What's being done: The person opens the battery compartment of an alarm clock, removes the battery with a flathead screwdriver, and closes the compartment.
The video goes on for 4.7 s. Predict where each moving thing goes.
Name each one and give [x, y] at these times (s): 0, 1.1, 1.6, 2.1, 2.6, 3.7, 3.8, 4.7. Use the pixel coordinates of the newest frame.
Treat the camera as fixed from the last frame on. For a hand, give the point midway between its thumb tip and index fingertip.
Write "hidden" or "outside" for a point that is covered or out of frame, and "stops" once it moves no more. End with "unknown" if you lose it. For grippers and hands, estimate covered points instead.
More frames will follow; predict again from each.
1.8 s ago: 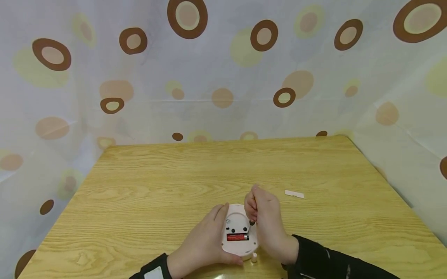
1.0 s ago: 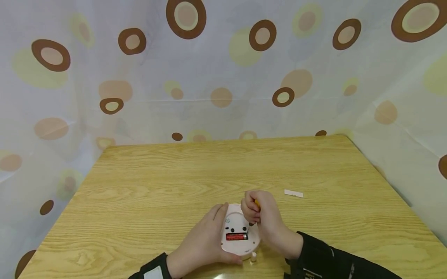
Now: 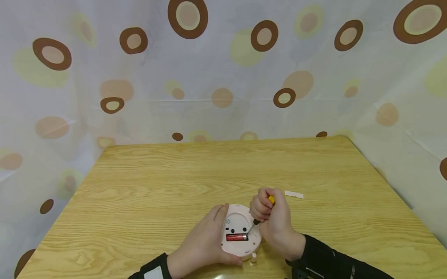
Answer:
yellow-handled flathead screwdriver: [261, 216] [255, 219] [264, 216] [264, 213] [264, 213] [264, 216] [264, 215] [280, 200]
right hand: [271, 195] [261, 199] [276, 195] [279, 191] [279, 191] [277, 193] [278, 192] [284, 177]

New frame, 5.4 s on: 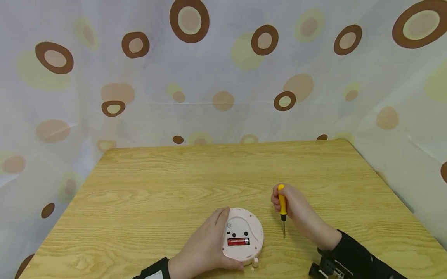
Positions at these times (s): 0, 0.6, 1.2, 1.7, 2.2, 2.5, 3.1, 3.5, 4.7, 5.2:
right hand: [279, 191] [272, 193] [273, 191] [276, 195] [276, 195] [276, 195] [276, 195] [276, 195] [250, 225] [249, 234]

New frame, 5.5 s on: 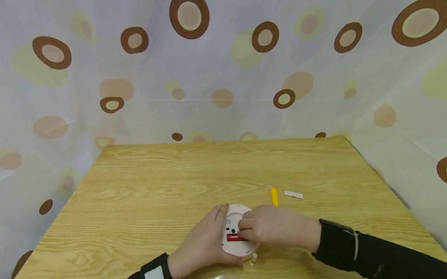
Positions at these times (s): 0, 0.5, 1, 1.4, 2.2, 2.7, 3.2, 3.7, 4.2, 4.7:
right hand: [249, 231] [249, 231] [246, 230] [246, 232] [247, 235] [244, 242] [242, 241] [241, 243] [241, 237] [243, 236]

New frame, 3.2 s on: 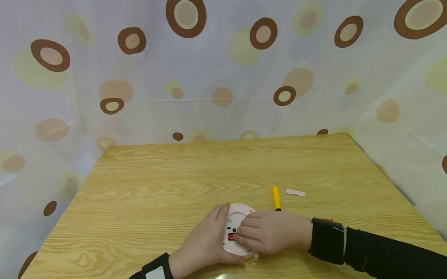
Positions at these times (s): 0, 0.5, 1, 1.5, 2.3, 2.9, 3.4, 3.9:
red AA battery: [233, 236] [232, 236] [232, 237] [232, 237] [245, 229] [253, 208] [271, 192] [288, 184]
right hand: [242, 240] [242, 242] [242, 236] [243, 235] [252, 230] [265, 206] [282, 193] [300, 188]

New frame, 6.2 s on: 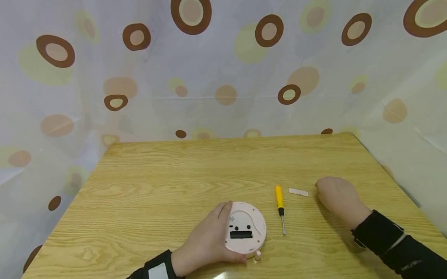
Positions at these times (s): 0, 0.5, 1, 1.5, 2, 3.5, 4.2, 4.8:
red AA battery: [316, 185] [318, 186] [319, 187] hidden hidden hidden [322, 192] [322, 192]
pale pink battery cover: [299, 192] [299, 192] [299, 192] [299, 192] [299, 192] [285, 192] [266, 204] [247, 218]
right hand: [325, 190] [326, 191] [324, 191] [319, 187] [304, 192] [297, 195] [283, 202] [265, 217]

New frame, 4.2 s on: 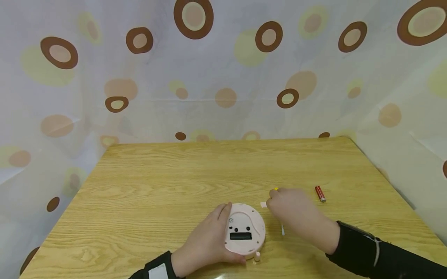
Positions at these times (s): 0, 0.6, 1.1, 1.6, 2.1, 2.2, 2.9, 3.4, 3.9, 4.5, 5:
pale pink battery cover: [265, 205] [247, 218] [238, 230] [236, 237] [235, 236] [235, 236] [234, 236] [234, 235] [233, 235] [233, 236] [237, 236]
right hand: [283, 204] [264, 218] [256, 235] [256, 245] [250, 239] [250, 239] [249, 240] [251, 242] [248, 241] [247, 240] [251, 238]

